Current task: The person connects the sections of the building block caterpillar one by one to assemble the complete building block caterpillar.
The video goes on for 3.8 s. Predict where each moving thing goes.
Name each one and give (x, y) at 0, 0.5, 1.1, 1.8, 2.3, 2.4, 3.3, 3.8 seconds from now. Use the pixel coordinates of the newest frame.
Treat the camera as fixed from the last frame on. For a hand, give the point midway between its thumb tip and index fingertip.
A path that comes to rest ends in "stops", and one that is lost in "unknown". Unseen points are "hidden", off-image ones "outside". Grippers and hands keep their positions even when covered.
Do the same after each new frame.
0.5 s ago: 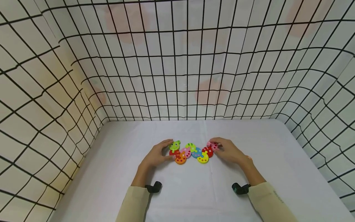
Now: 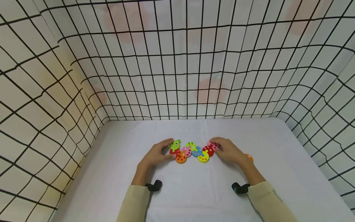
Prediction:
orange caterpillar tail block: (248, 158) (248, 158) (248, 158) (248, 160) (242, 156) (240, 155) (222, 150) (221, 150)
right hand: (214, 146) (218, 146) (236, 154) (246, 159) (241, 156) (239, 155) (222, 149) (220, 150)

